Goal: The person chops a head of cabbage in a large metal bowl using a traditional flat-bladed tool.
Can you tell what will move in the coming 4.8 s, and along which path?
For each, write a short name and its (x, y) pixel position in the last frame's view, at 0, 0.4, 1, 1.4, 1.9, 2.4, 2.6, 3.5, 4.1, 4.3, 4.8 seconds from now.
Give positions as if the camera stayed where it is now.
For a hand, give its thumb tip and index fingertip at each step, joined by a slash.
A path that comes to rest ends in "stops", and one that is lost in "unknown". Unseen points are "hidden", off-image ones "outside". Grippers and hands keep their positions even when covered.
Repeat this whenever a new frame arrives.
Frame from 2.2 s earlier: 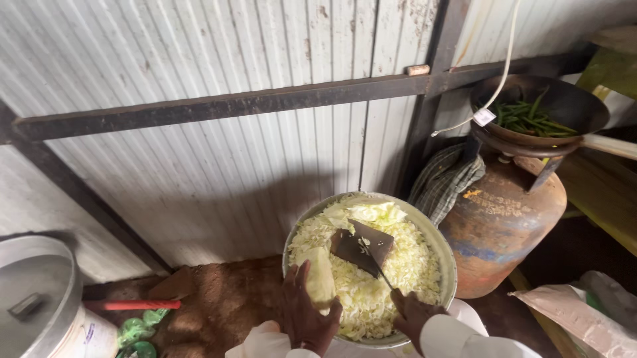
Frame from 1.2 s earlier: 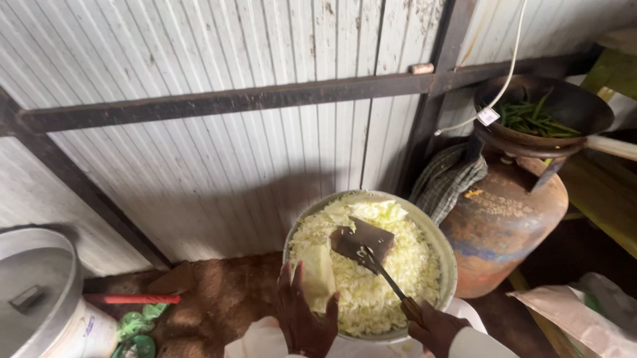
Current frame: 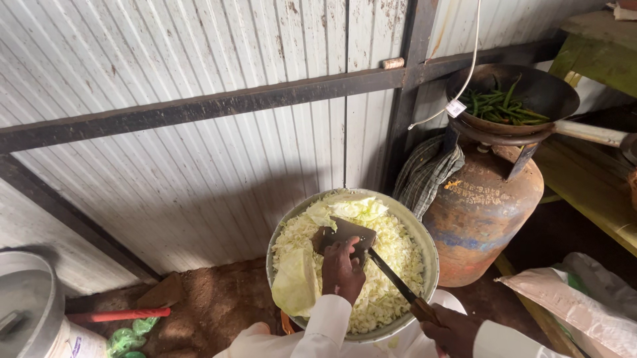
knife with wooden handle: (403, 288) (393, 285) (402, 283) (380, 274) (394, 285) (378, 275) (374, 274) (378, 282) (384, 283) (400, 276) (413, 280)
left hand: (351, 263)/(356, 241) (353, 256)/(356, 247) (360, 254)/(358, 254) (352, 250)/(356, 250) (350, 250)/(352, 249) (352, 250)/(354, 250) (351, 251)/(353, 250) (345, 253)/(346, 240) (353, 267)/(355, 240) (346, 265)/(342, 247) (331, 217)/(327, 201)
right hand: (424, 326)/(419, 317) (411, 318)/(419, 321) (417, 321)/(418, 312) (389, 306)/(399, 298) (405, 321)/(407, 298) (384, 309)/(392, 301) (383, 308)/(396, 306) (391, 314)/(403, 306) (390, 315)/(394, 296) (406, 313)/(412, 303) (424, 313)/(428, 300)

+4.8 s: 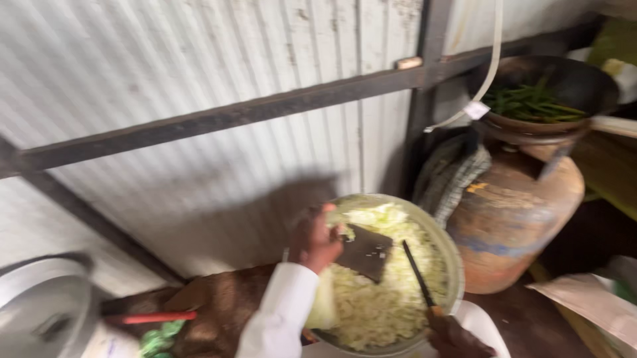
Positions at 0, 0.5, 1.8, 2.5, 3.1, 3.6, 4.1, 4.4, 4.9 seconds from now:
large cabbage wedge: (320, 302) (320, 302) (303, 266) (297, 261) (298, 261) (293, 256) (291, 252) (283, 253) (283, 253)
left hand: (334, 227)/(329, 210) (314, 218)/(300, 216) (314, 279)/(279, 244) (318, 255)/(286, 243) (308, 256)/(278, 251) (300, 252)/(271, 249) (298, 237)/(266, 222) (349, 197)/(319, 195) (361, 199)/(341, 201)
right hand: (435, 324)/(440, 310) (434, 349)/(436, 329) (440, 328)/(418, 331) (442, 320)/(422, 311) (444, 315)/(426, 304) (438, 312)/(420, 301) (436, 309)/(423, 299) (433, 309)/(423, 299) (429, 309)/(422, 299)

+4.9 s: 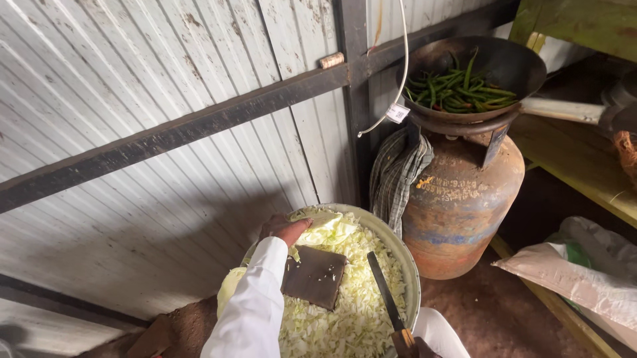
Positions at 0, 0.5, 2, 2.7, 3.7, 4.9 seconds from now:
knife with wooden handle: (391, 306) (390, 306) (386, 296) (380, 288) (315, 249) (324, 245)
flat cabbage piece: (320, 227) (320, 225) (313, 301) (309, 296) (303, 298) (308, 287)
left hand: (308, 222)/(290, 224) (319, 238)/(308, 218) (312, 313)/(311, 281) (284, 270)/(291, 260) (270, 290)/(282, 274) (312, 215)/(313, 203)
right hand: (401, 322)/(393, 311) (394, 321)/(388, 310) (395, 326)/(395, 310) (394, 343)/(398, 321) (323, 296)/(336, 267) (330, 293)/(343, 273)

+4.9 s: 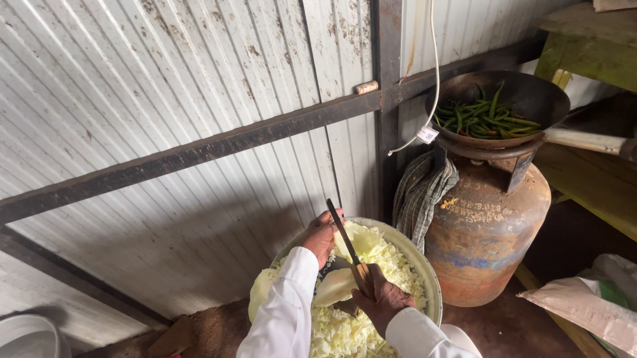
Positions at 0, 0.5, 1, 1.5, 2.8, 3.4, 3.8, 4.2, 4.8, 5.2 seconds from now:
knife with wooden handle: (351, 251) (349, 251) (350, 249) (360, 283) (343, 279) (340, 275) (357, 305) (359, 300) (357, 305) (360, 306)
flat cabbage piece: (335, 286) (336, 288) (339, 288) (330, 283) (324, 289) (321, 289) (319, 296) (317, 290) (311, 293) (309, 287)
left hand: (340, 223)/(341, 212) (314, 266)/(325, 243) (328, 301)/(326, 274) (318, 294)/(315, 271) (305, 303)/(308, 282) (307, 301)/(310, 282) (309, 300)/(310, 284) (306, 297)/(305, 279) (303, 300)/(303, 281) (301, 294)/(298, 276)
right hand: (354, 295)/(367, 278) (353, 295)/(362, 277) (356, 286)/(360, 276) (369, 328)/(373, 323) (355, 328)/(365, 318) (353, 319)/(366, 305) (364, 332)/(377, 314) (370, 336)/(385, 318) (368, 340)/(384, 325) (379, 349)/(393, 318)

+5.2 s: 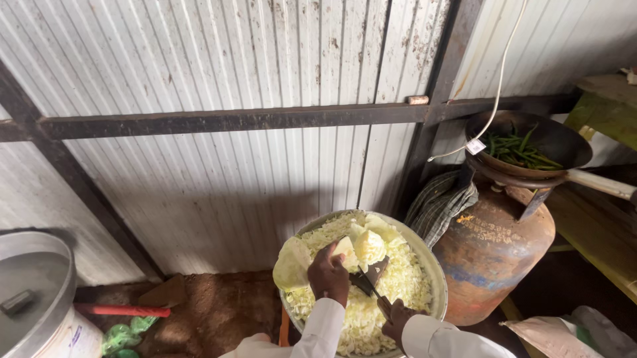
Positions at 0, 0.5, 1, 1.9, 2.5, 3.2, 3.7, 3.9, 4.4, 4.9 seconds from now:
knife with wooden handle: (373, 289) (372, 293) (379, 289) (384, 293) (392, 297) (440, 302) (435, 303) (428, 308) (417, 310) (412, 302)
flat cabbage piece: (344, 254) (345, 256) (330, 301) (319, 307) (314, 290) hidden hidden hidden (313, 300) (313, 300)
small leafy cabbage chunk: (369, 246) (369, 246) (369, 246) (369, 246) (369, 246) (373, 242) (356, 236) (346, 230) (367, 259) (367, 262)
left hand: (336, 258)/(336, 243) (337, 260)/(337, 244) (332, 304)/(322, 289) (313, 312)/(308, 291) (330, 302)/(327, 278) (404, 259)/(402, 225) (367, 239)/(369, 216) (364, 238)/(351, 218) (381, 261)/(365, 247) (373, 266)/(353, 248)
right hand: (385, 329)/(400, 307) (383, 331)/(397, 321) (393, 330)/(407, 326) (396, 332)/(409, 332) (410, 333)/(401, 316) (451, 344)/(457, 328) (447, 357)/(454, 342) (445, 357)/(442, 344) (444, 343)/(436, 332) (426, 323)/(430, 317)

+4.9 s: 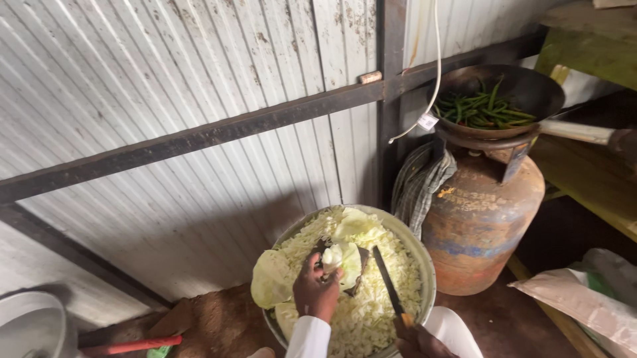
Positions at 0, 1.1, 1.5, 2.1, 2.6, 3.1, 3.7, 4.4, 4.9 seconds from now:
knife with wooden handle: (393, 295) (360, 237) (337, 238) (345, 241) (377, 263) (386, 297) (377, 298) (386, 295) (386, 295)
small leafy cabbage chunk: (342, 262) (336, 265) (331, 267) (337, 267) (344, 266) (344, 266) (343, 268) (351, 265) (350, 265)
left hand: (339, 272)/(317, 256) (331, 281)/(316, 262) (319, 283)/(312, 265) (332, 281)/(315, 262) (336, 280)/(339, 244) (334, 273)/(338, 254) (343, 279)/(333, 245) (358, 276)/(341, 246) (358, 277)/(341, 248)
right hand: (409, 316)/(414, 306) (362, 263)/(361, 267) (338, 263)/(337, 263) (349, 261)/(344, 264) (375, 294)/(377, 292) (388, 334)/(393, 313) (382, 343)/(381, 327) (389, 338)/(389, 319) (389, 335)/(398, 314)

